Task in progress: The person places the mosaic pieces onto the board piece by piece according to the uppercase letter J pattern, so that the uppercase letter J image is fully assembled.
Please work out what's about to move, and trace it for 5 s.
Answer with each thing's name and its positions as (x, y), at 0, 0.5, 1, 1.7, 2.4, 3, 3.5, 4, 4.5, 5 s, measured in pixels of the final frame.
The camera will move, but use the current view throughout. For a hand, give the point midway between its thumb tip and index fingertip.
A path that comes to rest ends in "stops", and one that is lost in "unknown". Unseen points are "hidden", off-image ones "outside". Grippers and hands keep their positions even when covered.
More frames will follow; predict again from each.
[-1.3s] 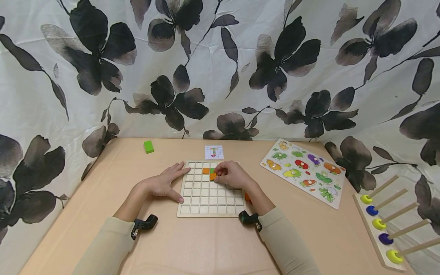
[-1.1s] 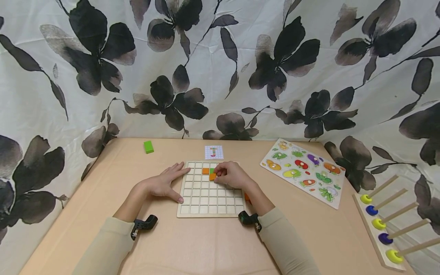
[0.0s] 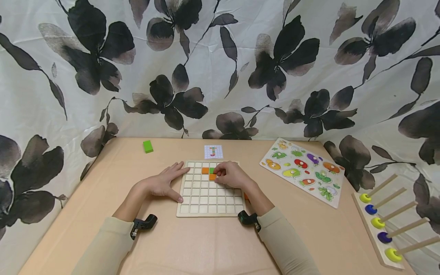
green square tile: hidden hidden (250, 183) (250, 183) (250, 183) (250, 183) (249, 182) (245, 176) (239, 171) (234, 171)
right hand: (212, 179) (213, 174) (223, 167) (240, 169) (246, 179) (248, 183) (247, 183) (244, 175) (238, 171) (234, 170)

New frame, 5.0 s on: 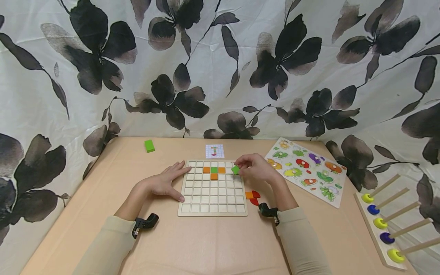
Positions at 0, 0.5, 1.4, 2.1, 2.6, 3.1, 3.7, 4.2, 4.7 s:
green square tile: (235, 170) (228, 172) (219, 179) (215, 183) stops
right hand: (236, 169) (228, 172) (219, 181) (215, 184) (214, 185) (214, 186) (218, 178) (227, 176) (241, 182)

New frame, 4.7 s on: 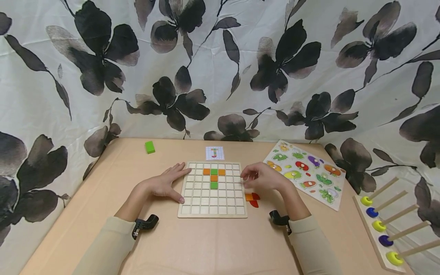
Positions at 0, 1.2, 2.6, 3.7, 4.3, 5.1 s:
orange square tile: (249, 197) (248, 197) (247, 196) (236, 178) (225, 177) (216, 182)
right hand: (241, 184) (246, 198) (245, 197) (236, 179) (224, 178) (216, 184)

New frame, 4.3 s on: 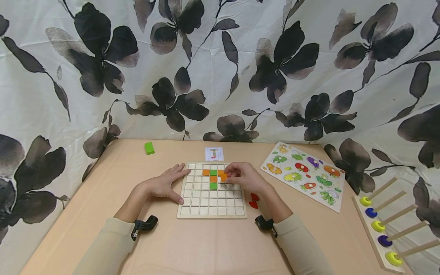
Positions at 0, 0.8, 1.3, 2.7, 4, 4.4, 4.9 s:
orange square tile: (224, 177) (215, 183) (214, 190) (214, 194) stops
right hand: (223, 179) (215, 185) (213, 192) (213, 196) (236, 178) (244, 180) (251, 190)

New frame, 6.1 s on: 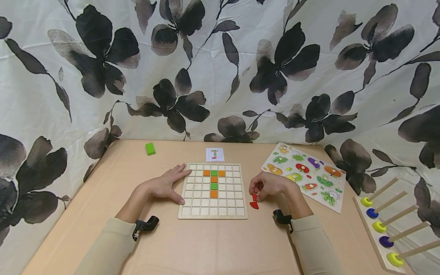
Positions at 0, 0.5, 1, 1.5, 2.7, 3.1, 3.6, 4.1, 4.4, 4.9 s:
red quarter-circle tile: (255, 197) (255, 190) (252, 187) (243, 184) (219, 193) (215, 197) (214, 201) stops
right hand: (254, 199) (252, 192) (250, 185) (241, 183) (217, 192) (214, 198) (213, 202) stops

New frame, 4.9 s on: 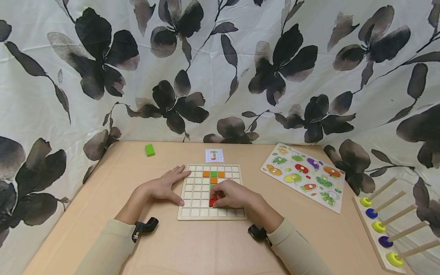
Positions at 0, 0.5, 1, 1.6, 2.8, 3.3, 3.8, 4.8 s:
red quarter-circle tile: (254, 206) (254, 206) (254, 206) (254, 206) (253, 205) (252, 203) (252, 203) (245, 194)
right hand: (210, 206) (210, 206) (218, 193) (228, 189) (251, 208) (251, 206) (250, 206) (244, 194)

